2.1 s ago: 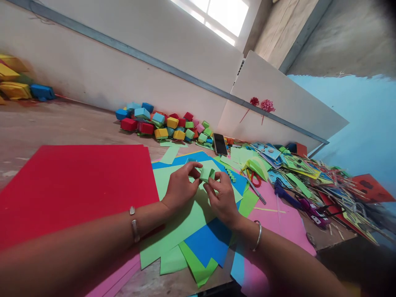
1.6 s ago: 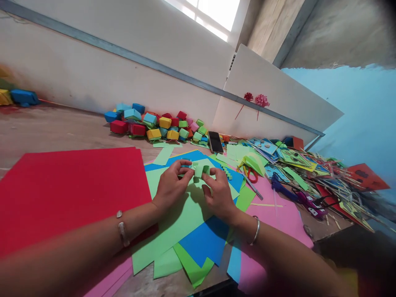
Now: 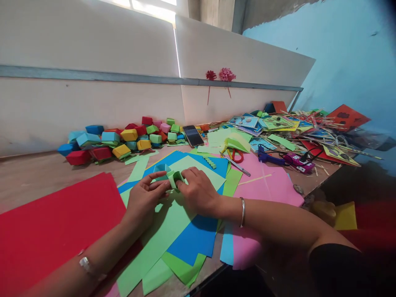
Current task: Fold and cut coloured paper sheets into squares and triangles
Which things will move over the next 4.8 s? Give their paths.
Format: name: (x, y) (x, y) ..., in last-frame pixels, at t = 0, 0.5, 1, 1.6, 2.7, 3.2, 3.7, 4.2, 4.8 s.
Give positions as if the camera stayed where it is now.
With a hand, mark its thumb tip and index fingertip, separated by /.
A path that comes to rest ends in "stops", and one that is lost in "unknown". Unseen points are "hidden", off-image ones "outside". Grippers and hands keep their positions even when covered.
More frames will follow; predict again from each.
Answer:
green folded paper box: (175, 178) (177, 177) (176, 179) (175, 178) (177, 189) (180, 191) stops
blue hot glue gun: (269, 158) (269, 158) (269, 158) (269, 158) (269, 158) (269, 158) (263, 155) (229, 147) (219, 146)
left hand: (175, 179)/(167, 173) (176, 182)/(168, 173) (176, 182)/(168, 173) (178, 181)/(169, 173) (177, 179)/(173, 171) (182, 183)/(180, 176) (179, 181)/(175, 177) (177, 180)/(174, 177) (188, 192)/(185, 185)
right hand: (179, 186)/(177, 185) (180, 184)/(180, 183) (177, 181)/(173, 174) (178, 187)/(180, 187) (185, 193)/(179, 187) (267, 157)/(265, 155) (267, 161)/(265, 152) (224, 156)/(227, 155) (206, 164)/(209, 157)

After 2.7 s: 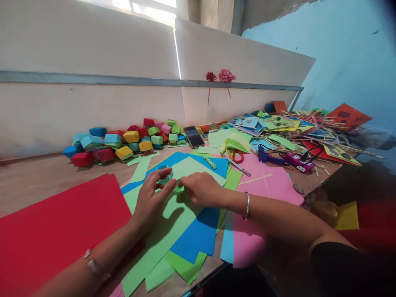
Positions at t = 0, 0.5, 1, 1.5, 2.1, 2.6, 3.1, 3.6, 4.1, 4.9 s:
green zigzag paper spring: (210, 163) (210, 163) (210, 163) (210, 163) (210, 163) (192, 200) (181, 185) (175, 181) stops
blue hot glue gun: (269, 158) (269, 158) (266, 156) (229, 149) (208, 148) (208, 183) (223, 158) (216, 166) stops
left hand: (179, 179)/(175, 171) (184, 184)/(181, 176) (180, 181)/(177, 177) (179, 180)/(175, 178) (189, 192)/(186, 185) (201, 200)/(196, 189) (189, 185)/(182, 184) (179, 176)/(174, 177) stops
right hand: (187, 193)/(180, 187) (268, 157)/(265, 155) (268, 161)/(266, 152) (225, 156)/(228, 156) (206, 164)/(209, 158) (199, 209)/(200, 187) (207, 183)/(218, 176) (203, 187)/(212, 183) (202, 190)/(217, 184) (200, 191)/(219, 184)

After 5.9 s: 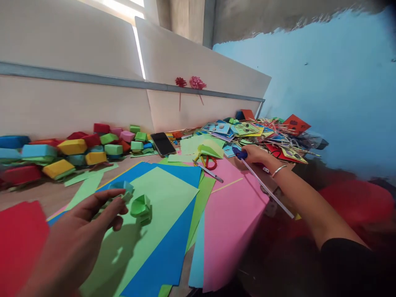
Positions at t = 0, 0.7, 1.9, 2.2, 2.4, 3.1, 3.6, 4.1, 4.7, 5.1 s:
green folded paper box: (141, 209) (141, 209) (147, 213) (146, 213) (146, 213) (145, 206) (144, 198) (146, 198) (146, 201) (146, 202)
green zigzag paper spring: (125, 203) (106, 208) hidden hidden hidden hidden hidden hidden hidden hidden
blue hot glue gun: (239, 153) (241, 164) stops
right hand: (243, 162)/(243, 157) (148, 217)/(146, 190) (151, 222)/(136, 210) (153, 223)/(133, 213) (153, 223)/(132, 211) (161, 208)/(145, 194) (161, 200)/(158, 187) (160, 201)/(155, 188) (158, 205)/(153, 192) (160, 207)/(150, 195)

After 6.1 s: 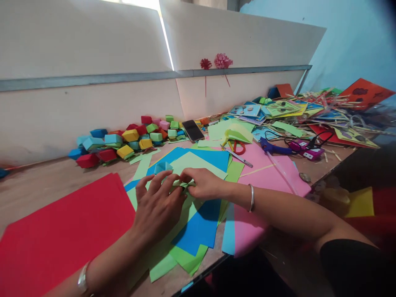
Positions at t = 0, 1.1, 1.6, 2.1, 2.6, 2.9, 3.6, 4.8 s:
blue hot glue gun: (273, 148) (273, 148) (273, 148) (267, 130) (195, 181) (198, 180) (197, 183) (263, 132)
left hand: (181, 188)/(183, 191) (180, 187)/(179, 183) (175, 180)/(177, 180) (178, 179)/(180, 180) (180, 182)/(183, 183) (180, 183)/(183, 184) (182, 183)/(183, 185) (179, 185)/(180, 186)
right hand: (191, 189)/(180, 184) (195, 183)/(184, 170) (276, 155)/(271, 148) (266, 137)/(264, 138) (214, 189)/(217, 185) (213, 187)/(218, 185) (212, 190)/(219, 185) (266, 138)/(266, 140)

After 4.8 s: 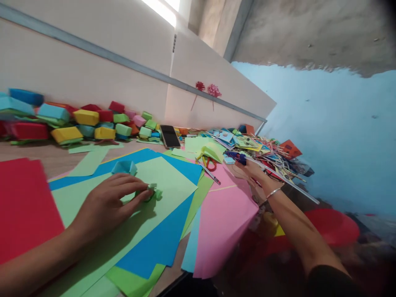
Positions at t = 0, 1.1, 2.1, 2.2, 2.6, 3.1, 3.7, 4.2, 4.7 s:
green folded paper box: (152, 195) (149, 194) hidden hidden hidden hidden (186, 185) hidden hidden
light blue folded paper box: (124, 168) (124, 168) (140, 177) (140, 177) (143, 177) (143, 178) (143, 179) (149, 178) (151, 185)
green zigzag paper spring: (152, 187) (147, 183) (154, 176) (155, 176) (161, 174) (171, 174) (181, 174) hidden hidden
blue hot glue gun: (236, 157) (239, 166) stops
left hand: (151, 190)/(150, 192) (147, 184)/(142, 187) (144, 186)/(139, 173) (146, 186)/(140, 172) (151, 189)/(143, 172) (151, 188)/(142, 173) (151, 189)/(143, 173) (149, 182)/(148, 171) (153, 188)/(153, 176)
right hand: (236, 162)/(235, 164) (142, 185)/(147, 184) (147, 181)/(143, 182) (150, 179)/(144, 174) (155, 177)/(156, 172) (151, 191)/(151, 168) (179, 184)/(183, 177) (158, 177)/(160, 181) (151, 185)/(151, 187)

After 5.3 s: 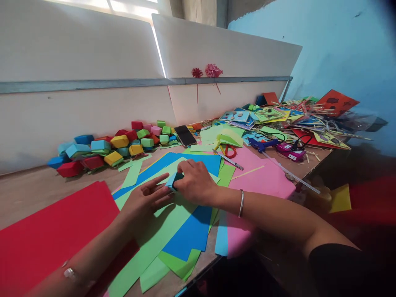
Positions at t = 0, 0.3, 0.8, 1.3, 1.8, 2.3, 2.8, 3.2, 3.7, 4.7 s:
green folded paper box: hidden hidden hidden hidden hidden hidden hidden hidden (184, 181) (174, 178)
light blue folded paper box: (174, 181) (171, 180) (170, 176) (172, 177) (173, 178) (173, 179) (168, 177) (169, 179) (160, 179) (162, 179)
left hand: (172, 188)/(169, 175) (166, 187)/(164, 170) (164, 188)/(165, 173) (166, 192)/(169, 174) (163, 194)/(169, 173) (161, 195)/(169, 174) (159, 180)/(160, 170) (163, 182)/(164, 170) (157, 185)/(157, 168) (167, 181)/(165, 171)
right hand: (176, 183)/(179, 187) (178, 183)/(177, 186) (179, 180)/(177, 183) (181, 181)/(180, 186) (182, 181)/(179, 185) (183, 181)/(181, 185) (178, 181)/(170, 181) (182, 188)/(166, 185) (183, 194)/(179, 167) (179, 180)/(173, 175)

